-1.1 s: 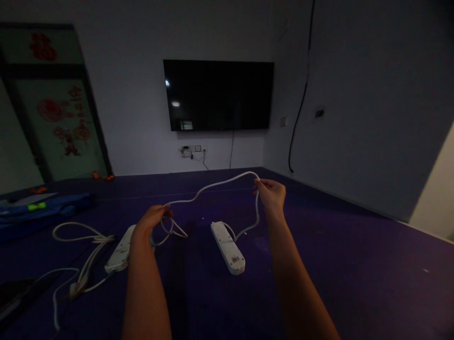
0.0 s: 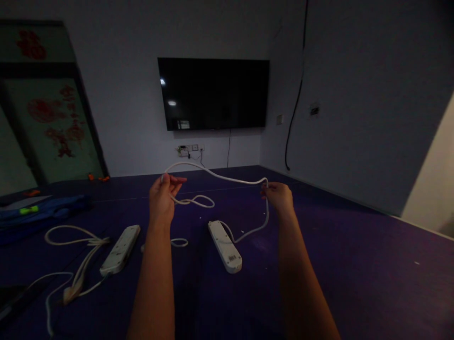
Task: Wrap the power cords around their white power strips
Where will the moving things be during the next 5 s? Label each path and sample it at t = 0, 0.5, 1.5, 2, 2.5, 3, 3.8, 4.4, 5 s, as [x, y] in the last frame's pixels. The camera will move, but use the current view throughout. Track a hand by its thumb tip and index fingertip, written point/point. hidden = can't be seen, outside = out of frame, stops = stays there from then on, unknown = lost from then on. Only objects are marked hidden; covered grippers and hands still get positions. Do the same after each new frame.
left hand: [167, 173]/[173, 183] [133, 171]/[148, 179] [155, 167]/[166, 177] [95, 178]/[113, 180] [61, 197]/[84, 194] [104, 191]/[77, 197] [117, 184]/[96, 171] [109, 182]/[92, 169] [98, 184]/[78, 172]
right hand: [261, 188]/[260, 188] [223, 196]/[232, 157] [208, 205]/[205, 209] [236, 178]/[234, 175] [255, 168]/[247, 163] [240, 175]/[233, 180] [233, 205]/[231, 183] [192, 250]/[192, 240] [211, 222]/[204, 218]

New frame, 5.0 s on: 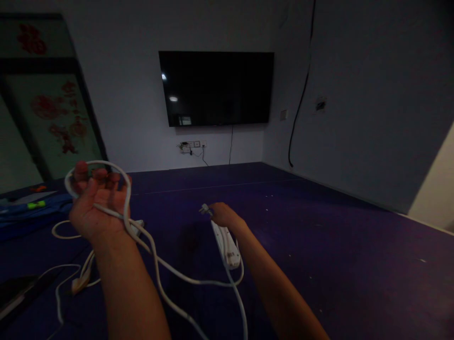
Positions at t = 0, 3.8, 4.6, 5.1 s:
white power strip with cord: [226, 244] [280, 223] stops
left hand: [102, 179]/[82, 167] [99, 190]/[67, 192] [105, 185]/[63, 186] [129, 179]/[91, 177]
right hand: [214, 218]/[207, 214] [309, 230]/[319, 228] unknown

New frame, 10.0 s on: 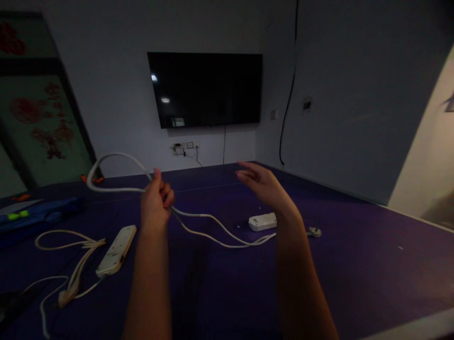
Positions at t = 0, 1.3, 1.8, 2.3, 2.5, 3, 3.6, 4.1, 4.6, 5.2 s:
white power strip with cord: [271, 221] [273, 220] [274, 219] [274, 219] [272, 221] [272, 221] [274, 223] [274, 227] [272, 227] [241, 240]
left hand: [160, 167]/[158, 192] [84, 190]/[105, 182] [66, 191]/[94, 194] unknown
right hand: [237, 177]/[236, 162] [203, 222]/[213, 226] [214, 212]/[227, 217] [240, 178]/[242, 189] [254, 168]/[256, 183] [261, 168]/[255, 179] [247, 169]/[247, 180] [245, 169]/[245, 179] [230, 177]/[233, 182] [219, 181]/[224, 193]

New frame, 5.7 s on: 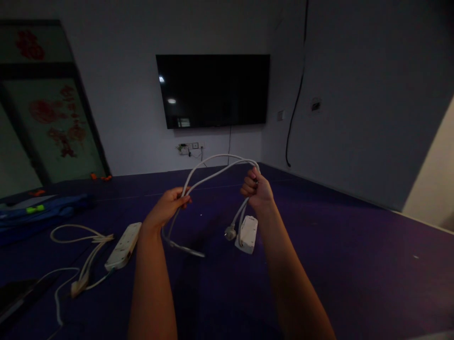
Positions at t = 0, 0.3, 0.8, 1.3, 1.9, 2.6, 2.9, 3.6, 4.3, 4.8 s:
white power strip with cord: [247, 234] [250, 233] [257, 238] [250, 238] [237, 238] [239, 238] [237, 238] [235, 230] [231, 226] [224, 226]
left hand: [193, 199]/[194, 196] [197, 213]/[200, 212] [173, 177]/[172, 184] [161, 174]/[167, 179] [169, 174]/[175, 179] unknown
right hand: [252, 162]/[253, 179] [258, 161]/[260, 176] [241, 170]/[245, 181] [223, 176]/[223, 186] [212, 179]/[203, 182] [230, 172]/[223, 179] [244, 168]/[238, 177] [265, 162]/[236, 170] [222, 175]/[213, 186] [224, 174]/[224, 181]

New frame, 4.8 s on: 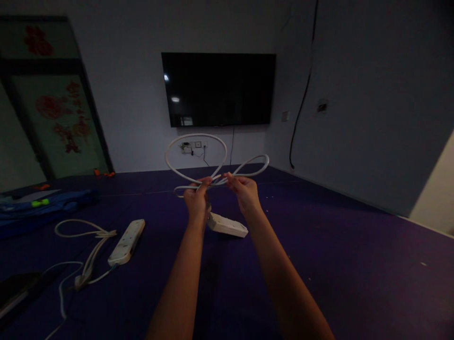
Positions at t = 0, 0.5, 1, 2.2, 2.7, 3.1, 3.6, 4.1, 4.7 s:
white power strip with cord: [228, 226] [227, 226] [227, 229] [229, 232] [227, 232] [225, 231] [220, 231] stops
left hand: [209, 178]/[207, 181] [221, 184]/[219, 187] [235, 201]/[231, 202] [234, 197]/[225, 207] [227, 192]/[224, 203] [227, 192]/[214, 191] [222, 191]/[209, 196] [221, 190]/[210, 197] [198, 178]/[195, 190]
right hand: [229, 173]/[229, 181] [232, 171]/[228, 174] [240, 195]/[235, 192] unknown

